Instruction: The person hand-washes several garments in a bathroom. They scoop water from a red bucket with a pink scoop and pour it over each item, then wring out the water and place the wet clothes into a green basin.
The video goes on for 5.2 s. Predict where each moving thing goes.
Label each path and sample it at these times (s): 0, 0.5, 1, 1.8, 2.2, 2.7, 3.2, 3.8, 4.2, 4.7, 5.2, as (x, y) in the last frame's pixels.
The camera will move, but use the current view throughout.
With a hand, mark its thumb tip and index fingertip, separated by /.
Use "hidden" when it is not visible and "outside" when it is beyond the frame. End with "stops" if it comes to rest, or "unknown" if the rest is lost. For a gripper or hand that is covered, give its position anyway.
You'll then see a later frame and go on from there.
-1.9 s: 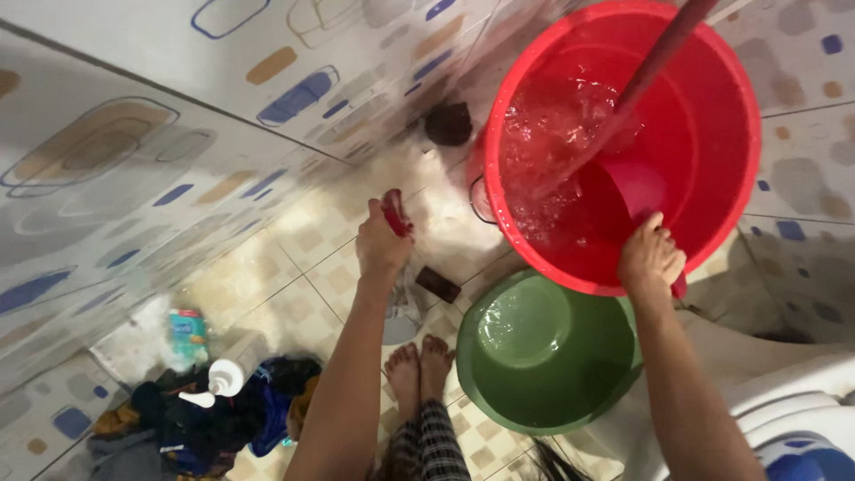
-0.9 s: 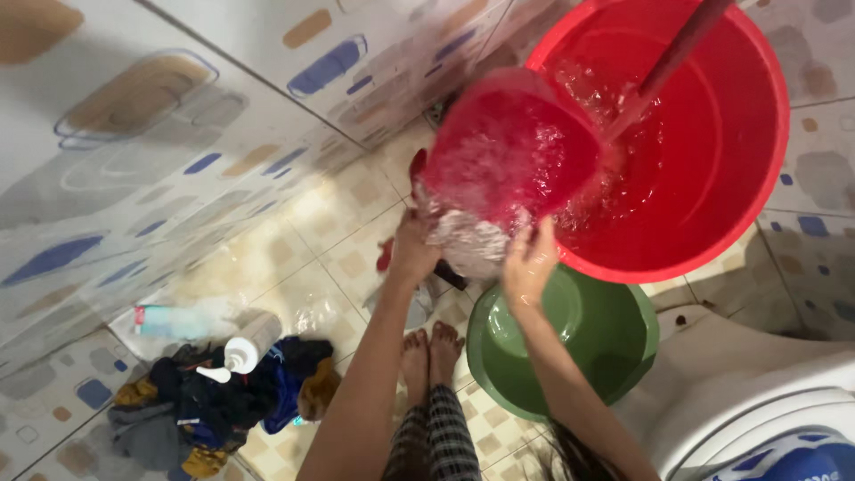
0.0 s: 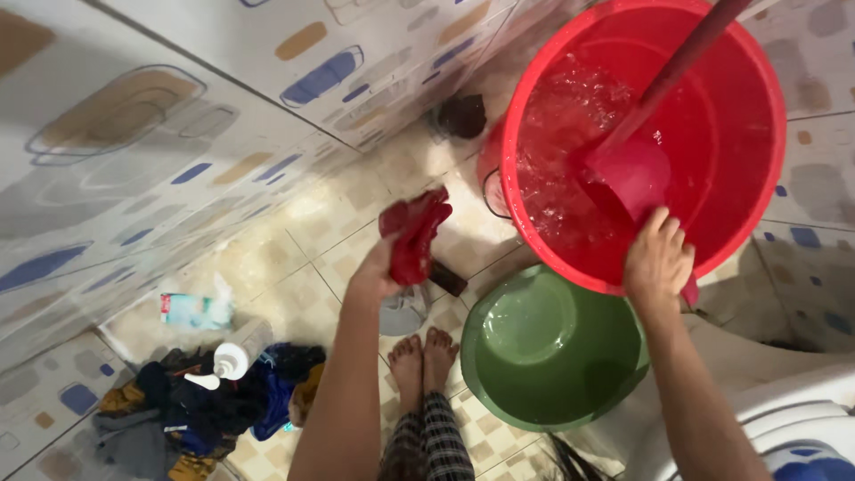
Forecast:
pink water scoop: (628, 183) (586, 170) (531, 177) (595, 190) (585, 213) stops
red garment: (414, 234) (444, 215) (418, 240) (419, 212) (406, 258) (406, 299) (404, 383) (471, 351) (489, 339) (522, 334) (506, 318)
left hand: (411, 225)/(430, 229) (438, 223)/(434, 218) (485, 227)/(463, 224) (421, 228)/(420, 223) (394, 294)/(384, 251) (348, 277)/(412, 281) (395, 284)/(428, 295) (465, 360)/(490, 359) (511, 388)/(504, 353) (487, 379)/(462, 325) (377, 314)/(371, 302)
right hand: (649, 237)/(660, 225) (612, 214)/(624, 218) (546, 238)/(553, 227) (614, 229)/(639, 207) (453, 291)/(448, 258) (400, 371)/(383, 356) outside (497, 281)/(477, 280) (465, 297)/(464, 297) (515, 296)/(523, 291) (552, 320)/(570, 312)

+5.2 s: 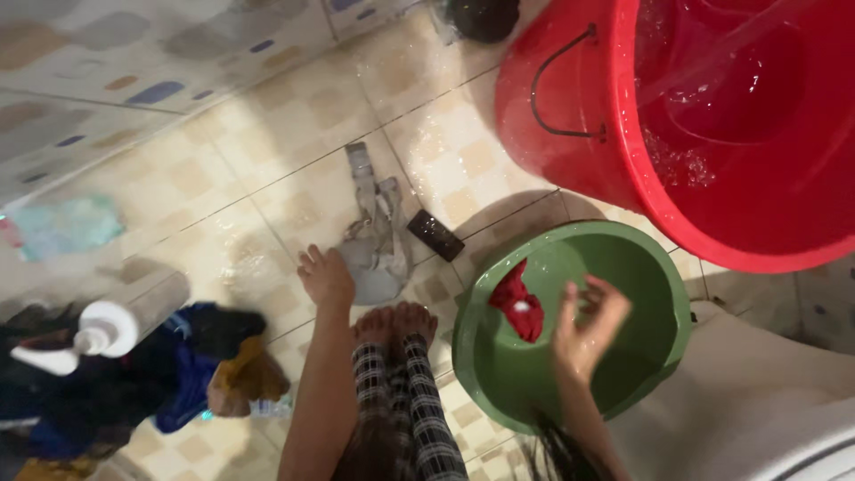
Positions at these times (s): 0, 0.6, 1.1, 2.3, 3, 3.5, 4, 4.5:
pink water scoop: (737, 87) (737, 87) (733, 40) (846, 66) (738, 88) (634, 102) (644, 125) (710, 70)
light gray bra: (375, 247) (370, 203) (422, 186) (432, 157) (455, 149) (409, 167) (477, 222) (445, 150)
left hand: (336, 269)/(329, 254) (377, 239)/(362, 221) (405, 205)/(409, 224) (473, 174)/(475, 133) (428, 190)/(427, 117) (390, 186)/(393, 150) (420, 189)/(427, 130) (420, 175)/(428, 135)
right hand: (569, 290)/(592, 282) (654, 108)/(642, 56) (681, 72)/(629, 52) (640, 178)/(649, 168) (667, 200)/(721, 152) (643, 157)/(649, 170) (616, 207)/(629, 201) (690, 192)/(728, 150)

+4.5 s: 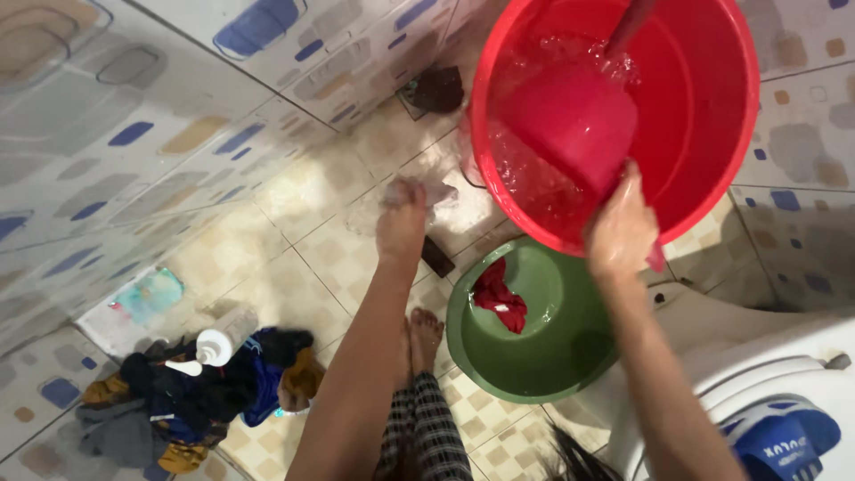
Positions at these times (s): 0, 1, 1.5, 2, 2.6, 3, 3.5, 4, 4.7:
pink water scoop: (572, 123) (514, 143) (569, 118) (559, 179) stops
light gray bra: (421, 196) (439, 236) (422, 179) (443, 232) (444, 239) (431, 228) (463, 235) (539, 292) (556, 290)
left hand: (414, 217)/(416, 186) (447, 211)/(441, 219) (399, 223)/(420, 194) (407, 284)/(420, 267) (322, 240)/(377, 201) (414, 216)/(426, 227) (451, 216)/(467, 224) (469, 301)/(456, 297) (280, 391)/(243, 415)
right hand: (616, 204)/(634, 168) (534, 202)/(546, 186) (560, 181)/(606, 154) (440, 286)/(439, 204) (434, 270)/(455, 231) (408, 289)/(418, 239) (454, 288)/(455, 251) (510, 335)/(539, 291) (313, 395)/(303, 371)

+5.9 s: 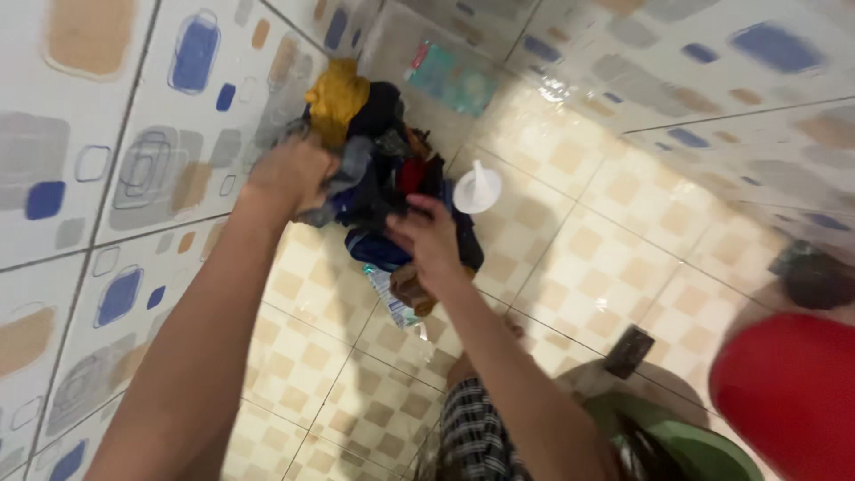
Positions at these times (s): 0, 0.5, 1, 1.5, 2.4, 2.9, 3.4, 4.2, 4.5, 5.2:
dark gray and navy garments: (347, 180) (501, 445) outside outside outside outside outside outside outside outside
left hand: (320, 194)/(325, 175) (376, 370)/(378, 341) (797, 474)/(732, 431) outside outside outside (833, 403)/(843, 371) (827, 365)/(833, 335) outside/(827, 313) outside
right hand: (399, 219)/(411, 196) (543, 408)/(528, 376) outside outside (796, 402)/(790, 395) (831, 455)/(814, 456) outside outside outside outside

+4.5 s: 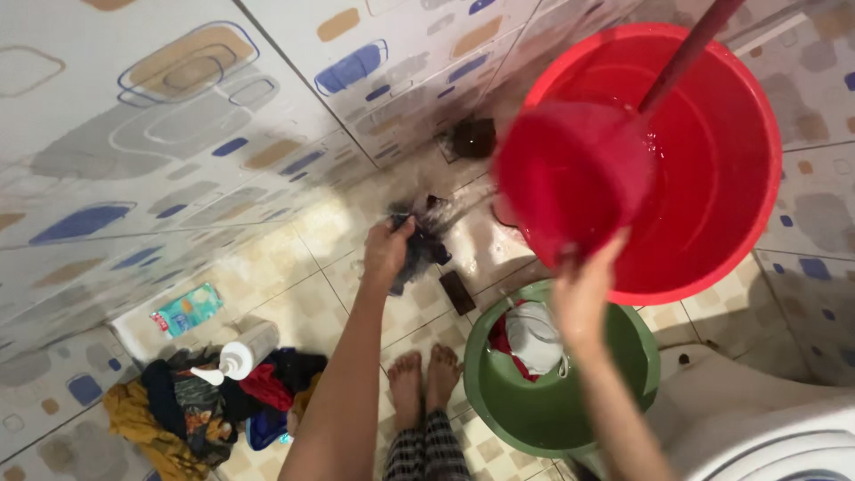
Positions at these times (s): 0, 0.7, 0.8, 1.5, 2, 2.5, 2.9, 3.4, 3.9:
pink water scoop: (574, 180) (585, 203) (594, 206) (506, 140) (462, 135) (632, 203) (586, 211) (571, 191) (536, 155)
dark gray and navy garments: (417, 244) (430, 212) (438, 211) (431, 216) (396, 199) (426, 240) (435, 222) (452, 213) (431, 212)
left hand: (415, 220)/(407, 220) (456, 242)/(442, 241) (459, 227)/(442, 233) (459, 226)/(454, 213) (434, 223)/(432, 195) (395, 215)/(421, 221) (402, 207)/(437, 207) (430, 186)/(459, 194) (444, 202)/(446, 216)
right hand: (572, 245)/(627, 216) (616, 236)/(621, 257) (618, 249)/(621, 273) (522, 194)/(525, 182) (517, 209)/(569, 161) (642, 250)/(672, 206) (622, 241)/(624, 256) (597, 249)/(619, 217) (565, 239)/(624, 192)

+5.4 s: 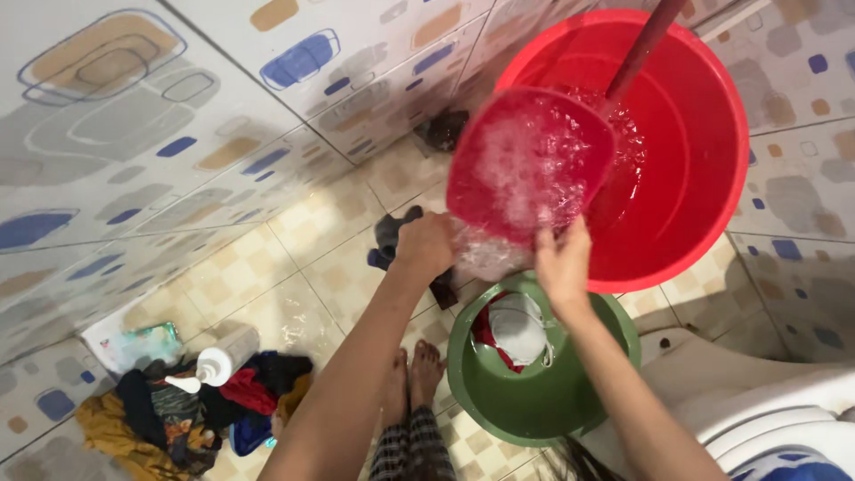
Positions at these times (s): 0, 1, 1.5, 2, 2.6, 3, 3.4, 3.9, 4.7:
pink water scoop: (530, 164) (465, 184) (603, 192) (582, 187) (473, 185) (427, 195) (632, 168) (578, 179) (444, 137)
dark gray and navy garments: (398, 238) (358, 216) (388, 207) (400, 216) (375, 195) (376, 200) (376, 204) (406, 193) (417, 237)
left hand: (455, 243)/(454, 233) (418, 204)/(396, 181) (412, 235)/(399, 220) (432, 240)/(417, 228) (394, 229)/(396, 216) (399, 221)/(389, 197) (397, 240)/(393, 225) (420, 246)/(421, 233) (391, 200)/(413, 185)
right hand: (544, 216)/(552, 194) (521, 203)/(558, 152) (612, 231)/(641, 202) (613, 231)/(613, 242) (526, 251)/(547, 201) (521, 258)/(531, 191) (655, 222)/(679, 163) (606, 220)/(607, 230) (459, 203)/(459, 188)

